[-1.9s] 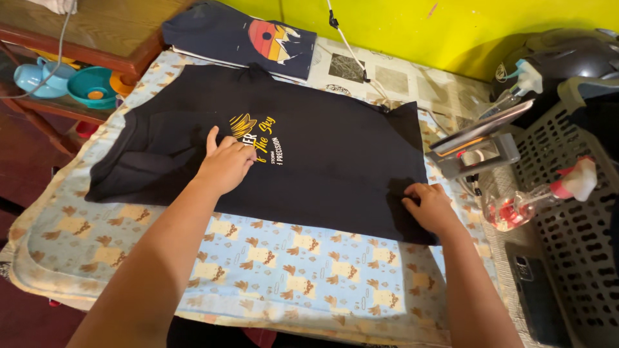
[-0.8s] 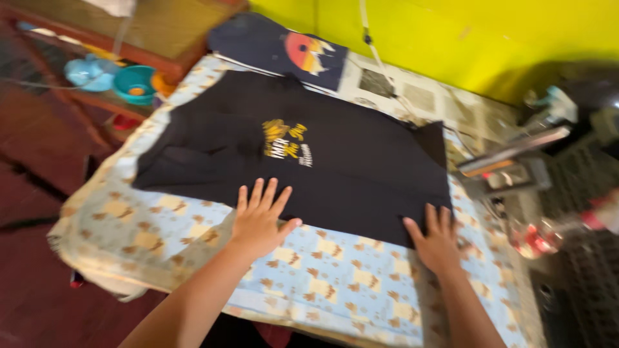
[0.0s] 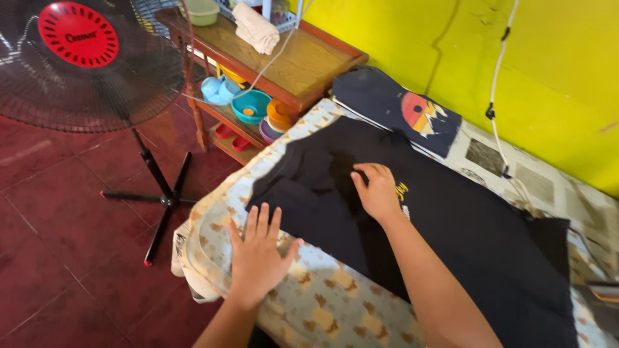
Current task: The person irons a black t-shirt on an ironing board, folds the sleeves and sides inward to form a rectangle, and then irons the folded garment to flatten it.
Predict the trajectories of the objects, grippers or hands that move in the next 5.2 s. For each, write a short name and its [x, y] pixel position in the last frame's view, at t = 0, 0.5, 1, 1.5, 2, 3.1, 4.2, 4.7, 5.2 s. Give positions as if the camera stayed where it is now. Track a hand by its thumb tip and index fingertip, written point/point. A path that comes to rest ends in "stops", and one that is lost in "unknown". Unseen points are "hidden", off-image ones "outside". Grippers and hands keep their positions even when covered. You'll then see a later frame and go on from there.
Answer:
black t-shirt with yellow print: [411, 222] [411, 218] [414, 224] [410, 222] [411, 230] [411, 231] [409, 229] [402, 235] [402, 235]
left hand: [299, 241]/[276, 208] [302, 240]/[276, 207] [315, 201]/[308, 197] [323, 222]/[319, 189] [278, 188]/[286, 186] [295, 174]/[291, 173] [318, 204]/[306, 172] [337, 235]/[325, 201] [439, 328]/[434, 274]
right hand: [353, 175]/[357, 167] [331, 166]/[339, 158] [348, 169]/[365, 162] [324, 231]/[326, 213] [366, 225]/[377, 223] [369, 217]/[367, 212] [334, 239]/[336, 214] [406, 284]/[423, 256] [507, 346]/[540, 327]

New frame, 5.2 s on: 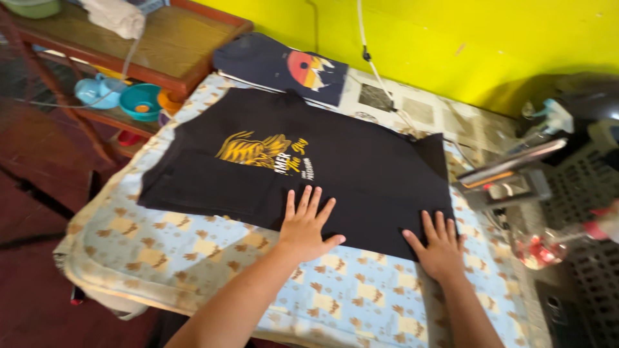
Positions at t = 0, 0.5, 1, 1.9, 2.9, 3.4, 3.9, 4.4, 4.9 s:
black t-shirt with yellow print: [305, 177] [305, 177] [295, 176] [295, 172] [289, 191] [296, 190] [293, 191] [291, 185] [296, 185]
left hand: [343, 238]/[333, 197] [352, 201]/[354, 197] [234, 123]/[233, 119] [213, 107]/[210, 108] [193, 148]/[193, 146] [188, 155]/[189, 149] [190, 142]/[186, 140] [217, 148]/[222, 124] [312, 186]/[319, 184]
right hand: [406, 235]/[427, 211] [407, 222]/[424, 208] [384, 145]/[385, 138] [411, 145]/[415, 140] [424, 209]/[426, 201] [434, 226]/[435, 212] [443, 218]/[444, 207] [452, 227]/[454, 218] [446, 225]/[455, 227]

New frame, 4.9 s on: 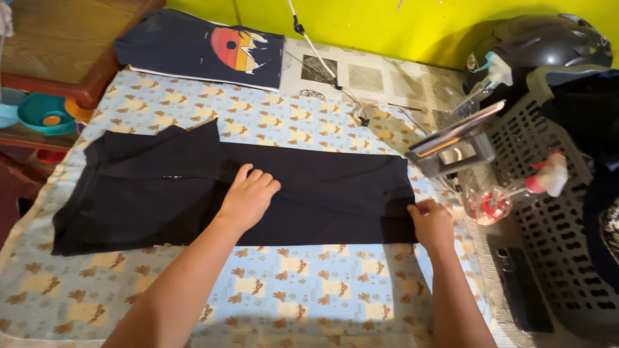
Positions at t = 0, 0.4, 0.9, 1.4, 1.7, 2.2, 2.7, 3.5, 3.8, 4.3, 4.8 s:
left hand: [266, 192]/[274, 188] [270, 198]/[279, 191] [309, 217]/[316, 211] [350, 223]/[350, 217] [354, 223]/[354, 222] [351, 216]/[341, 187] [291, 220]/[275, 180] [142, 159]/[127, 159] [139, 138]/[135, 136] [116, 197]/[115, 178] [114, 187]/[109, 168]
right hand: [411, 205]/[420, 206] [418, 209]/[433, 199] [358, 191]/[386, 179] [407, 212]/[415, 209] [418, 214]/[421, 219] [360, 185]/[365, 165] [345, 188]/[373, 159] [214, 151]/[227, 152] [214, 144]/[225, 139] [212, 198]/[222, 171] [214, 189]/[225, 176]

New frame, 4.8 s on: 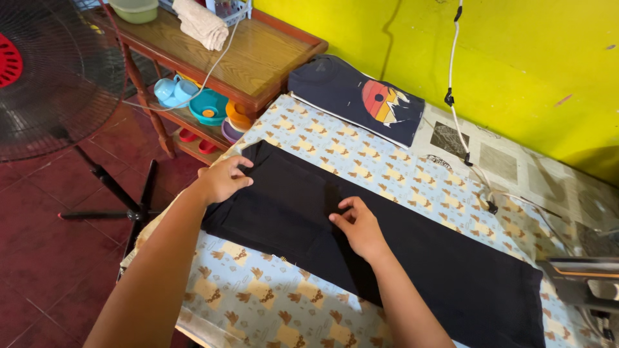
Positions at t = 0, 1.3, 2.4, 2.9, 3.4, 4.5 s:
grey clothes iron: [585, 280] [585, 280] [585, 280] [585, 280] [585, 280] [523, 272]
left hand: [249, 185]/[250, 168] [347, 219]/[337, 186] [328, 233]/[342, 228] [330, 228]/[333, 227] [381, 253]/[379, 237] [399, 246]/[385, 210]
right hand: [330, 218]/[341, 209] [371, 221]/[395, 198] [467, 291]/[498, 269] [467, 291]/[497, 269] [455, 293]/[497, 263] [521, 254]/[548, 256]

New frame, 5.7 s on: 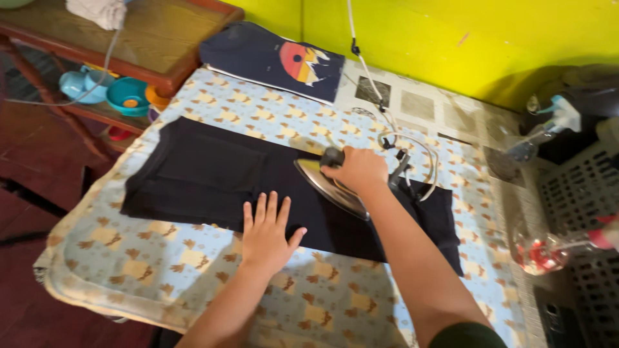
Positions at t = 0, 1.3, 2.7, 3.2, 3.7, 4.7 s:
grey clothes iron: [350, 186] [323, 204] [360, 230] [366, 229] [366, 229] [408, 197]
left hand: [303, 228]/[286, 197] [247, 191]/[242, 190] [281, 203]/[274, 178] [301, 212]/[299, 188] [299, 211]/[298, 189] [293, 210]/[295, 202]
right hand: [322, 171]/[348, 157] [296, 204]/[321, 185] [347, 216]/[366, 191] [423, 201]/[422, 197] [414, 201]/[421, 181] [380, 178]/[405, 166]

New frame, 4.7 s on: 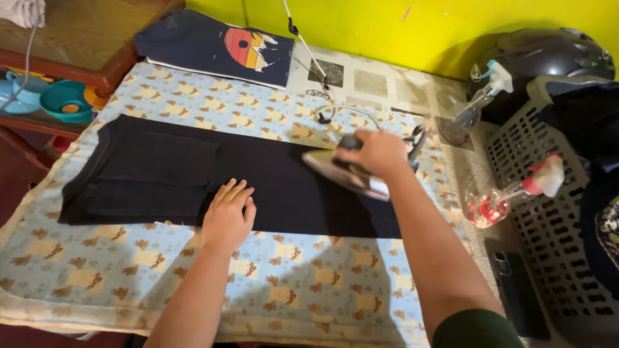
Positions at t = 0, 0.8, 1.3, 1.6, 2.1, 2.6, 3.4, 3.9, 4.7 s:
grey clothes iron: [360, 172] [361, 200] [401, 184] [378, 166] [407, 173] [361, 198] [279, 176] [224, 139] [171, 155]
left hand: [250, 198]/[251, 189] [249, 198]/[249, 195] [277, 164]/[270, 155] [301, 169]/[286, 144] [304, 170]/[288, 145] [278, 178]/[269, 153] [150, 194]/[126, 174] [111, 195]/[79, 180] [75, 194]/[55, 200]
right hand: [331, 156]/[356, 143] [335, 200]/[356, 178] [381, 163]/[407, 162] [360, 140]/[386, 143] [397, 142]/[425, 152] [340, 196]/[362, 181] [248, 163]/[278, 151] [193, 120]/[230, 110] [132, 152]/[165, 132]

